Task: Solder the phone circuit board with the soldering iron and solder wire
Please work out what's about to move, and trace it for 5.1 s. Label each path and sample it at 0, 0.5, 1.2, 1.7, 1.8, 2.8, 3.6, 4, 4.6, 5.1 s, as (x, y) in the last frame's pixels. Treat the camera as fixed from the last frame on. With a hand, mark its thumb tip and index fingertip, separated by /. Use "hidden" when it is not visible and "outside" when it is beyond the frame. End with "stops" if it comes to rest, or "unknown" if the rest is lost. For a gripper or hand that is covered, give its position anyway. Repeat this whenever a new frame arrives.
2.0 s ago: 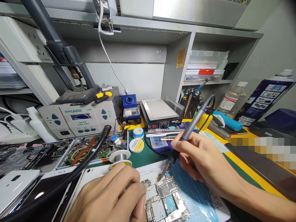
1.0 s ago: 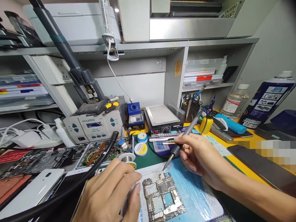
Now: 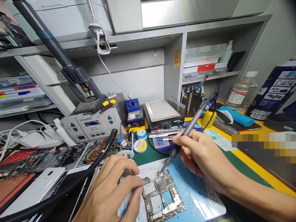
left hand: (133, 180)/(142, 187) (132, 181)/(143, 186) (132, 179)/(142, 179) (132, 182)/(142, 185) stops
right hand: (171, 138)/(181, 149) (171, 137)/(181, 148) (171, 136)/(181, 148) (170, 138)/(182, 151) (169, 137)/(181, 151) (164, 142)/(175, 153) (164, 143)/(174, 153) (165, 142)/(176, 153) (165, 141)/(177, 153) (164, 142)/(175, 153)

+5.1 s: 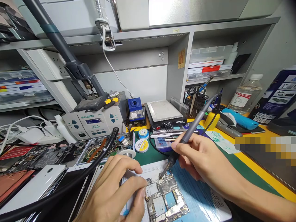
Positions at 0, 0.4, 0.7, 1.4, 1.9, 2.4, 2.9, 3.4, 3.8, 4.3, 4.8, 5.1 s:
left hand: (135, 181)/(145, 185) (135, 182)/(145, 187) (134, 182)/(145, 186) (134, 183)/(145, 186) (135, 181)/(146, 185) (134, 181)/(146, 185) (135, 182)/(146, 186) (135, 181)/(145, 186) (135, 182)/(144, 188) stops
right hand: (168, 143)/(179, 154) (168, 145)/(179, 154) (169, 143)/(180, 154) (168, 144)/(179, 153) (168, 146)/(178, 154) (168, 145)/(178, 154) (170, 142)/(180, 153) (175, 146)/(175, 152) (176, 151)/(175, 154) (174, 139)/(178, 150) (171, 140)/(182, 155) (174, 152)/(175, 151)

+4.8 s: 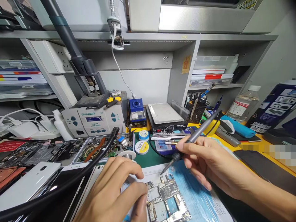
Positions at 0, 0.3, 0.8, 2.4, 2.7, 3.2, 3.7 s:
gray soldering iron: (191, 140) (193, 144) (194, 146) (191, 142) stops
right hand: (174, 144)/(185, 160) (178, 156)/(178, 155) (181, 160)/(178, 159) (171, 150)/(181, 156) (172, 149)/(186, 158) stops

